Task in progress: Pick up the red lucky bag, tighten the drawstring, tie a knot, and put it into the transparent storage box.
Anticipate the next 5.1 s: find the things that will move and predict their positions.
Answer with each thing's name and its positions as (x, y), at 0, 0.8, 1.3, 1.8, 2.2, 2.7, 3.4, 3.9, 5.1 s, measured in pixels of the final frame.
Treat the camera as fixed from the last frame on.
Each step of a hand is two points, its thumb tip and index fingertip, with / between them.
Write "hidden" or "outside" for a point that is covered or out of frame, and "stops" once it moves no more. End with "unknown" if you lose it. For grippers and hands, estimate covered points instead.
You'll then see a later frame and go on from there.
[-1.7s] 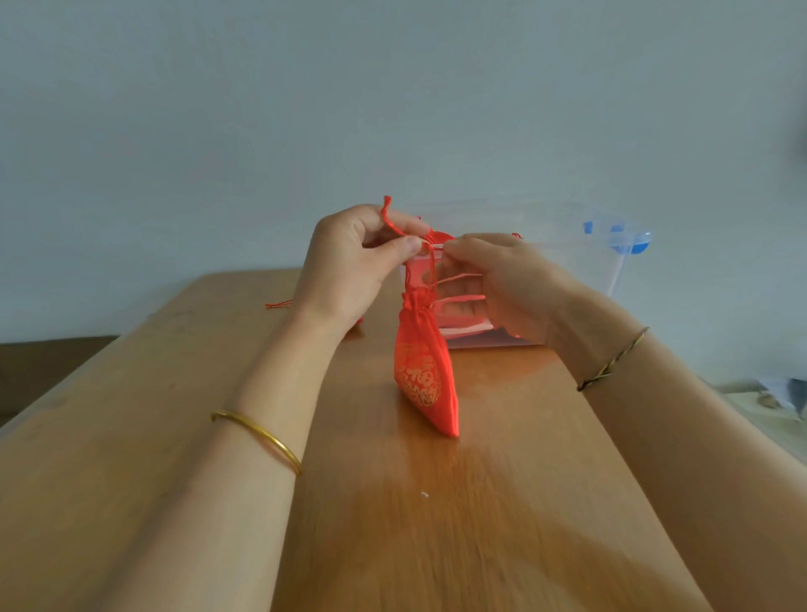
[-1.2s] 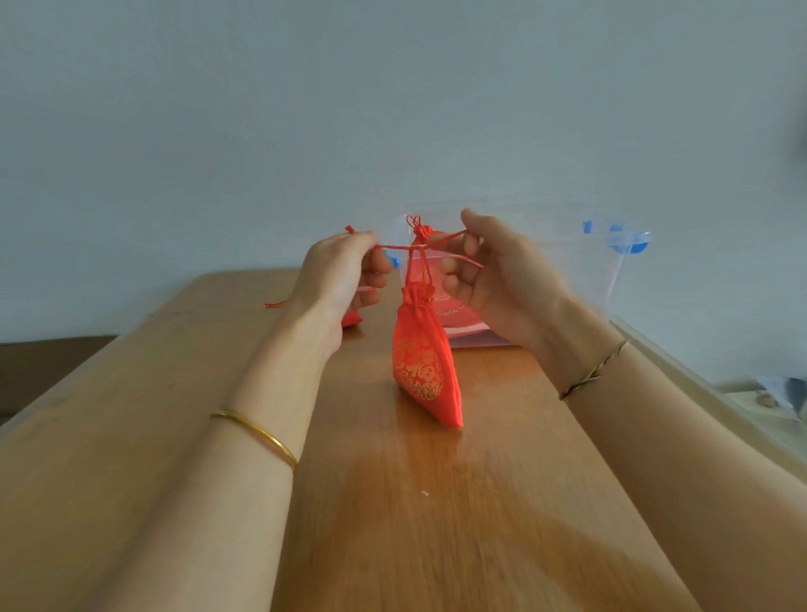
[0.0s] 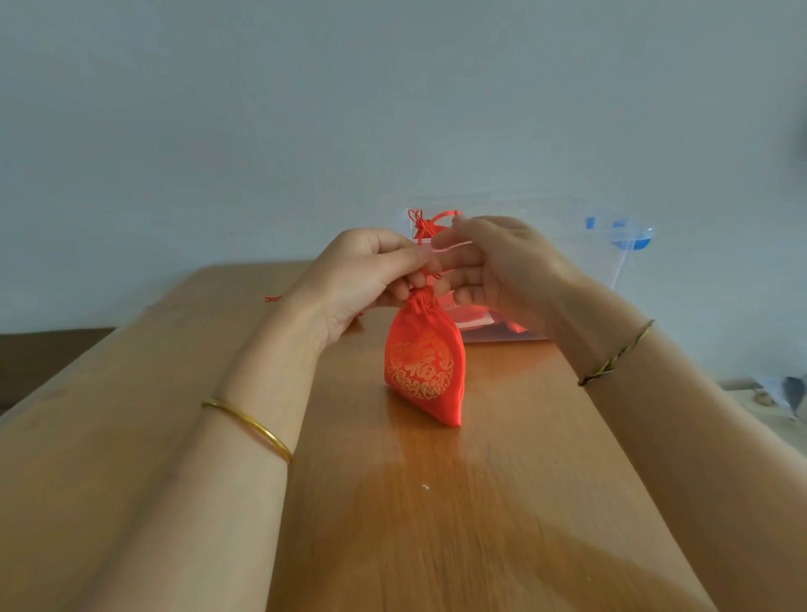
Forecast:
red drawstring lucky bag: (424, 357) (420, 353) (418, 346) (411, 343) (416, 329) (485, 194) (506, 236) (522, 269) (522, 269)
red drawstring lucky bag: (353, 312) (353, 312) (353, 312) (353, 312) (353, 312) (353, 312) (355, 323) (379, 381) (411, 383)
left hand: (432, 249)/(439, 267) (399, 241)/(393, 231) (432, 261)/(433, 255) (376, 262)/(382, 263) (379, 240)/(379, 238) (357, 266)/(361, 255) (344, 318)/(338, 314) (350, 340)/(323, 336) (386, 327)/(393, 324)
right hand: (447, 221)/(434, 244) (411, 272)/(421, 278) (427, 260)/(438, 266) (440, 299)/(454, 301) (432, 326)/(438, 332) (506, 200)/(518, 199) (455, 254)/(448, 269) (441, 358)/(433, 369) (470, 321)/(453, 336)

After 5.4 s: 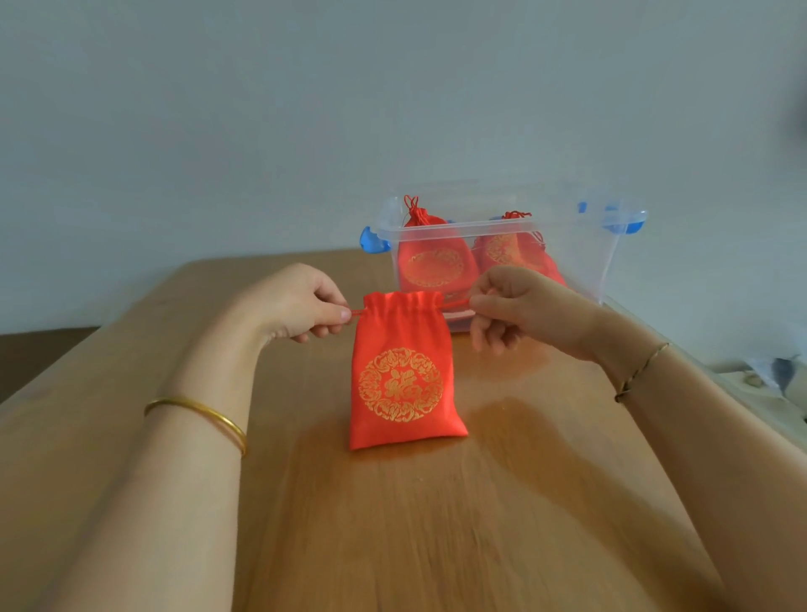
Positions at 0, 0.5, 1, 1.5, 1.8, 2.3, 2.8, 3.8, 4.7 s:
red drawstring lucky bag: (403, 372) (411, 363) (407, 346) (414, 349) (411, 347) (416, 334) (408, 329) (400, 325) (405, 339)
left hand: (347, 313)/(350, 322) (332, 295)/(329, 319) (358, 190)/(368, 211) (418, 226)/(422, 242) (401, 211)/(421, 217) (407, 233)/(434, 204) (404, 214)/(415, 181) (364, 220)/(371, 231) (396, 236)/(396, 245)
right hand: (471, 301)/(472, 309) (490, 268)/(491, 291) (481, 197)/(474, 228) (428, 151)/(412, 198) (420, 214)/(429, 238) (411, 224)/(400, 229) (410, 229)/(407, 246) (466, 251)/(459, 266) (399, 262)/(409, 252)

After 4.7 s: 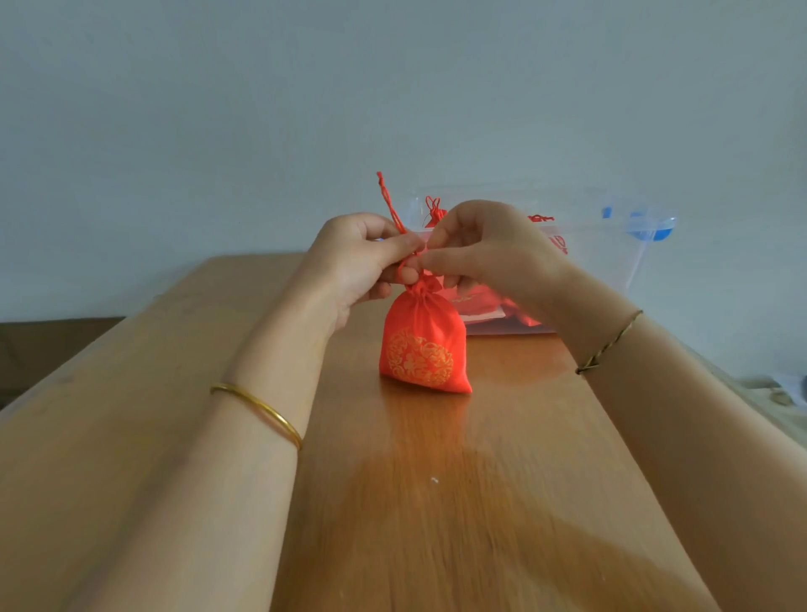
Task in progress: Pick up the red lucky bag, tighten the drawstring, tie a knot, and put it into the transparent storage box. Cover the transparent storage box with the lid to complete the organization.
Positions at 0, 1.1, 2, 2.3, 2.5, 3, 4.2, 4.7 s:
red drawstring lucky bag: (424, 339) (432, 339) (427, 313) (470, 284) (530, 191) (517, 255) stops
clear lid with blue handle: (530, 212) (530, 212) (530, 212) (530, 212) (530, 212) (530, 212) (635, 68) (567, 140)
left hand: (419, 236)/(419, 245) (440, 242)/(436, 233) (382, 230)/(386, 231) (442, 188)/(444, 185) (446, 140)/(453, 133) (467, 173)/(452, 175) (477, 176)/(478, 171) (417, 213)/(426, 208)
right hand: (421, 262)/(432, 253) (434, 254)/(442, 262) (446, 287)/(446, 273) (491, 264)/(504, 267) (553, 166)/(562, 178) (586, 173)/(572, 189) (655, 144)/(654, 142) (641, 201)/(640, 213)

